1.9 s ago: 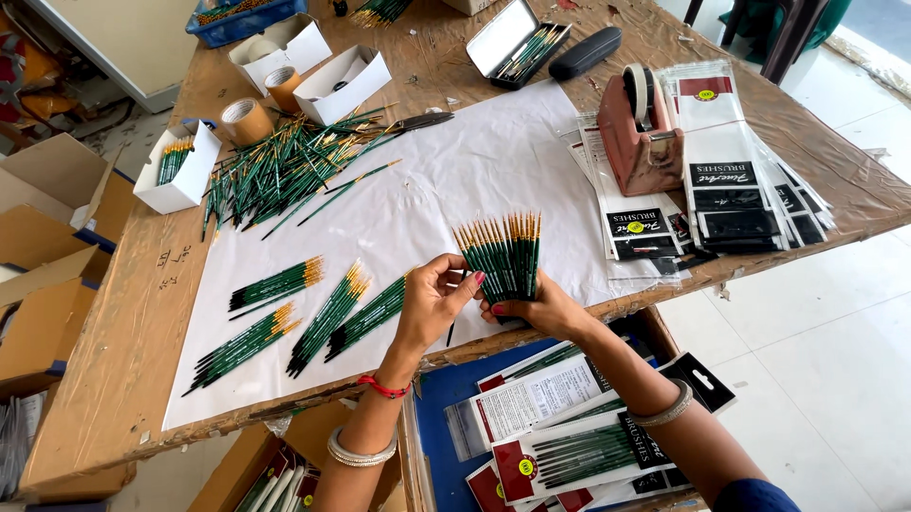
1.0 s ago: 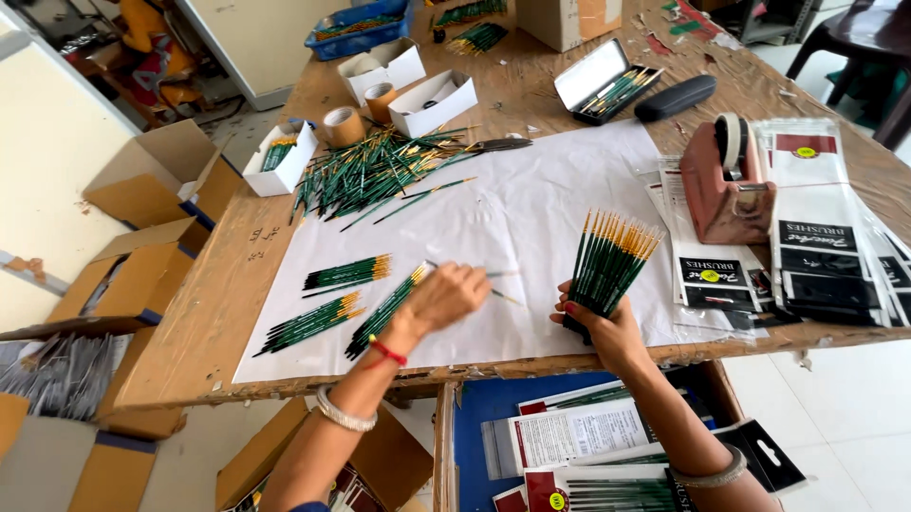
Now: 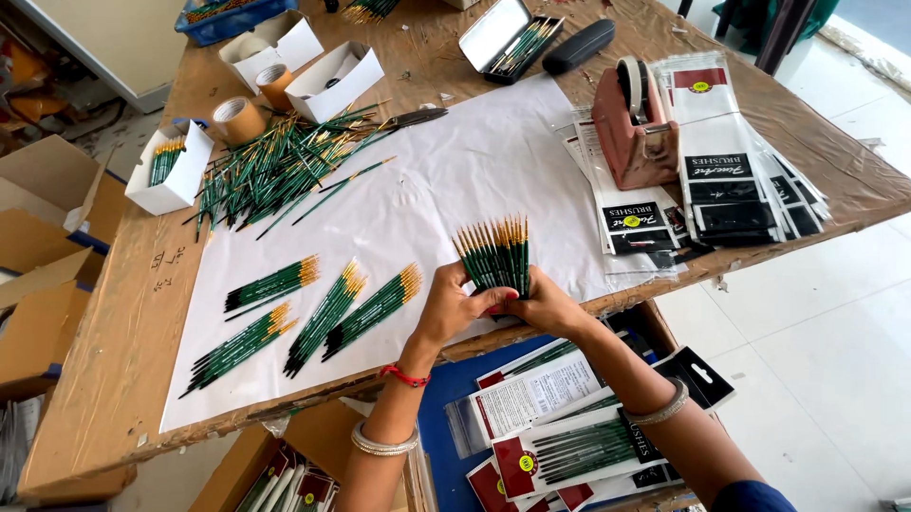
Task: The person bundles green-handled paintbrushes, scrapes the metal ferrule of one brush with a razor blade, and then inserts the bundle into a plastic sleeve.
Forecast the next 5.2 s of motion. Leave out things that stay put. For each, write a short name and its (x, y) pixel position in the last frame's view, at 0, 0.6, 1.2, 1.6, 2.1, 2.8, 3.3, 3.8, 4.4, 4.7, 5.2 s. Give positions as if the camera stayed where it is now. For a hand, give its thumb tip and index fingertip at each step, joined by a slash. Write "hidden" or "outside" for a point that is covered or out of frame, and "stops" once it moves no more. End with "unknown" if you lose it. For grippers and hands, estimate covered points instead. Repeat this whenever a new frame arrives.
left hand: (510, 289)/(507, 277) (510, 292)/(509, 288) (503, 288)/(506, 285) (509, 288)/(509, 281) (510, 287)/(513, 283) (520, 284)/(520, 277) (519, 294)/(521, 285) (466, 263)/(462, 256) (480, 255)/(477, 263) (465, 251)/(470, 255) (482, 252)/(485, 251)

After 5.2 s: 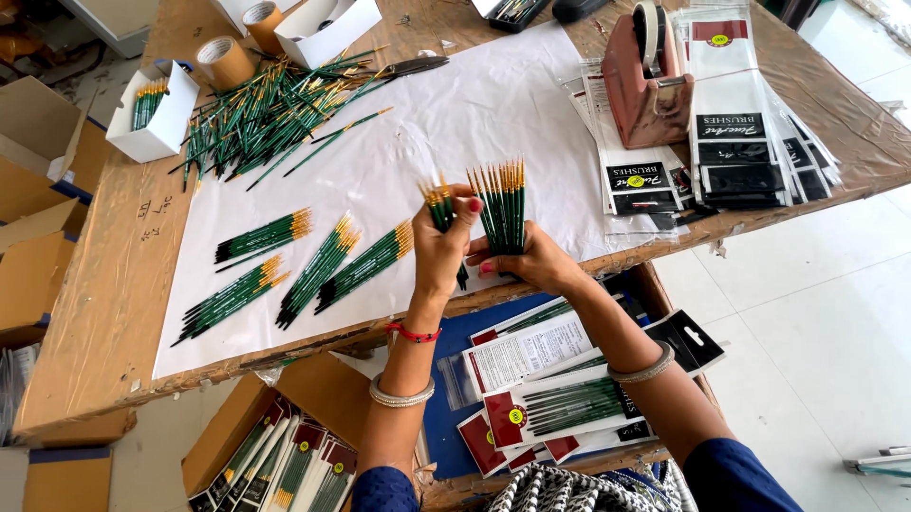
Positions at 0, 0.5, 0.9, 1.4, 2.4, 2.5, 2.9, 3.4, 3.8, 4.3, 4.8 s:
bundle of green paintbrushes: (501, 213) (508, 211) (525, 213) (552, 176) (512, 206) (512, 205) (512, 209) (518, 213) (525, 207) stops
bundle of green paintbrushes: (443, 216) (459, 213) (431, 227) (472, 236) (447, 236) stops
left hand: (470, 203)/(474, 203) (493, 205)/(493, 201) (443, 204)/(456, 213) (503, 240)/(465, 231) (537, 227)/(534, 218) (535, 226)/(538, 222) (418, 204)/(426, 192) (348, 287)/(343, 285) (353, 284)/(350, 282) stops
right hand: (485, 267)/(469, 250) (487, 268)/(474, 251) (488, 253)/(475, 245) (554, 199)/(524, 213) (512, 254)/(510, 243) (508, 255)/(503, 231) (512, 257)/(498, 250) (513, 258)/(500, 252) (520, 256)/(507, 252) stops

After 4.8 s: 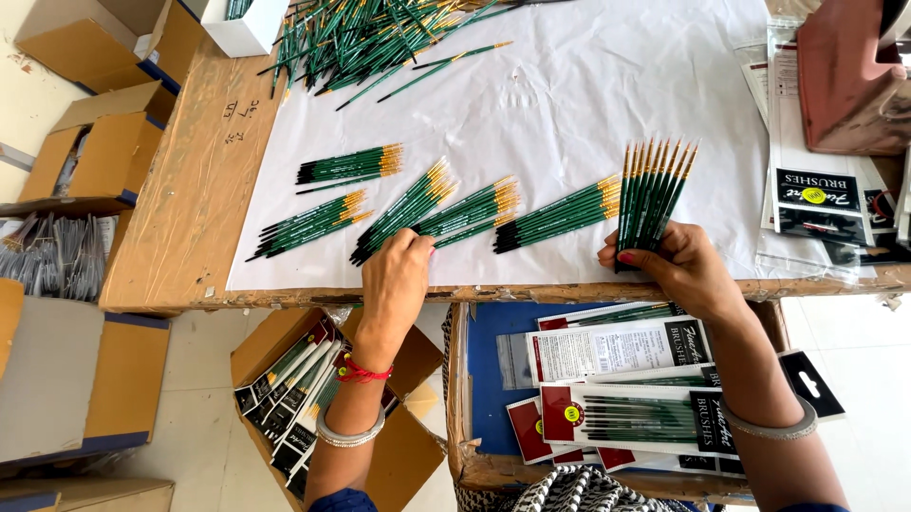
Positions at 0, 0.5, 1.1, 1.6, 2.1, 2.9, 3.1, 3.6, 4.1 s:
bundle of green paintbrushes: (648, 202) (648, 200) (626, 196) (616, 194) (622, 193) (607, 201) (603, 202) (601, 202) (592, 201)
left hand: (428, 249)/(429, 239) (415, 241)/(415, 238) (414, 116)/(408, 97) (614, 177)/(604, 167) (499, 186)/(506, 176) (642, 202)/(642, 193) (637, 194)/(643, 190) (641, 200)/(643, 194) (575, 167)/(585, 146)
right hand: (626, 254)/(611, 243) (626, 255)/(612, 245) (611, 244)/(599, 231) (602, 248)/(595, 234) (602, 248)/(592, 233) (594, 254)/(582, 245) (592, 255)/(580, 243) (588, 258)/(578, 252) (590, 253)/(580, 241)

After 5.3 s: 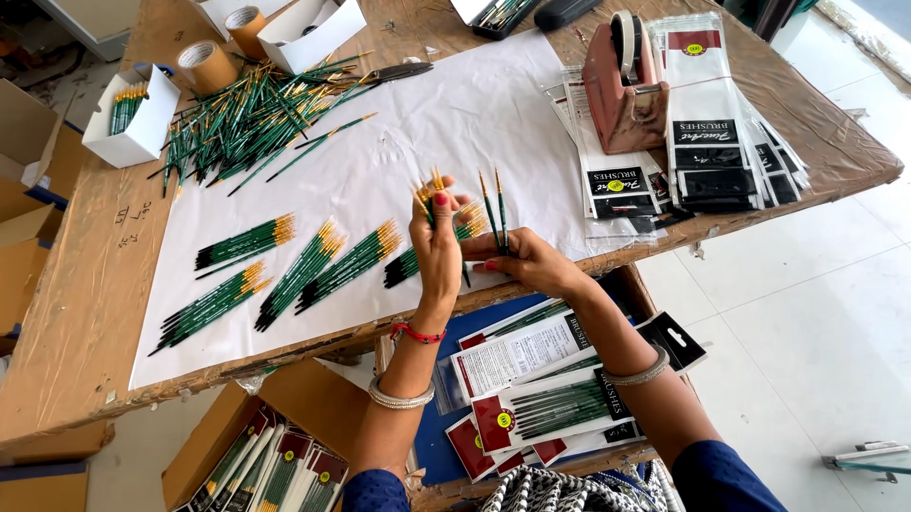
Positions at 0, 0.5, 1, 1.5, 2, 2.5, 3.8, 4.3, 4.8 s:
bundle of green paintbrushes: (438, 216) (477, 220) (464, 226) (453, 224) (500, 167) (503, 147) stops
green-handled paintbrush: hidden hidden (492, 219) (492, 219) (595, 207) (595, 175) (655, 209) (601, 183) hidden
left hand: (450, 194)/(457, 195) (496, 209)/(503, 207) (491, 218)/(500, 197) (475, 215)/(484, 195) (503, 174)/(494, 179) (476, 117)/(459, 110) (282, 159)/(280, 157) (261, 159)/(266, 160) (175, 226)/(169, 209)
right hand: (482, 266)/(466, 252) (488, 267)/(489, 267) (488, 265)/(498, 266) (490, 266)/(488, 261) (568, 217)/(552, 208) (566, 215)/(549, 214) (618, 241)/(608, 240) (612, 208)/(596, 200) (282, 74)/outside

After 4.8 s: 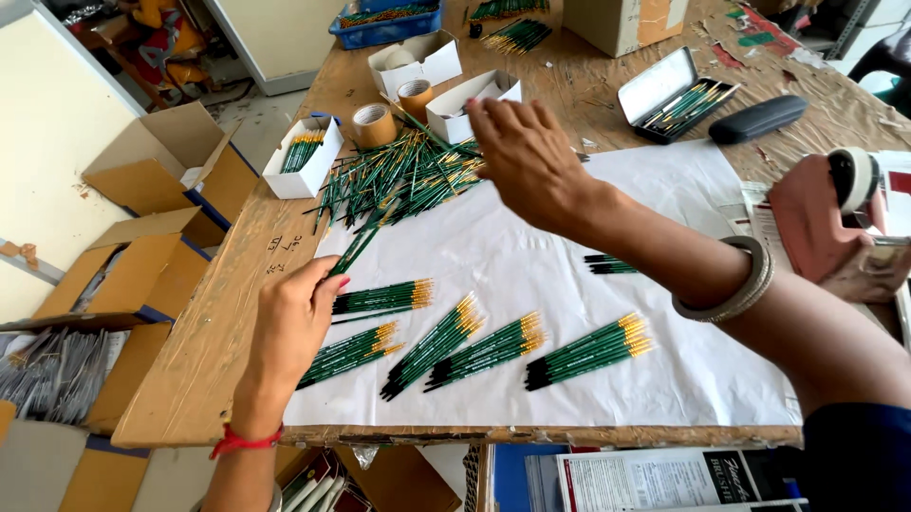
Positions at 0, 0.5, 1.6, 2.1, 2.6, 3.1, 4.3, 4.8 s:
small bunch of green paintbrushes: (356, 247) (696, 329) (708, 336) (710, 343) (631, 316) hidden hidden hidden
green-handled paintbrush: hidden hidden hidden hidden (690, 333) (637, 417) hidden hidden
left hand: (344, 277)/(343, 259) (685, 357)/(689, 339) (728, 307)/(732, 305) (738, 318)/(738, 309) (640, 283)/(651, 287) (582, 437)/(588, 416) unknown
right hand: (486, 168)/(481, 101) (705, 370)/(679, 329) (683, 381)/(672, 375) (684, 382)/(671, 372) (689, 379)/(670, 357) (678, 419)/(658, 399) (683, 106)/(679, 112) (687, 90)/(683, 97)

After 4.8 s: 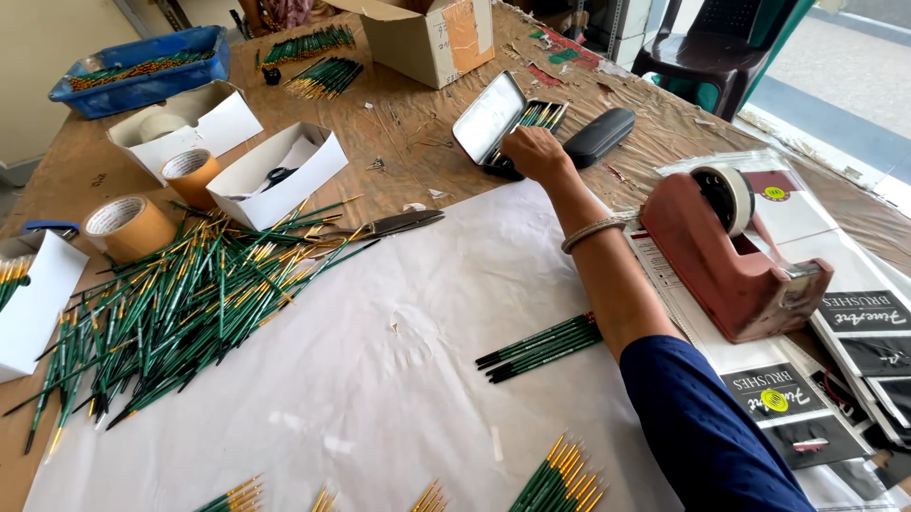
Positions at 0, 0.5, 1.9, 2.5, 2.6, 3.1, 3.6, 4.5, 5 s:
razor blade: hidden hidden outside outside outside outside (695, 501) (684, 470) (707, 440)
right hand: (519, 149)/(518, 156) (533, 179)/(514, 167) outside outside outside outside outside/(722, 498) (704, 481)/(704, 466) (726, 458)/(728, 439)

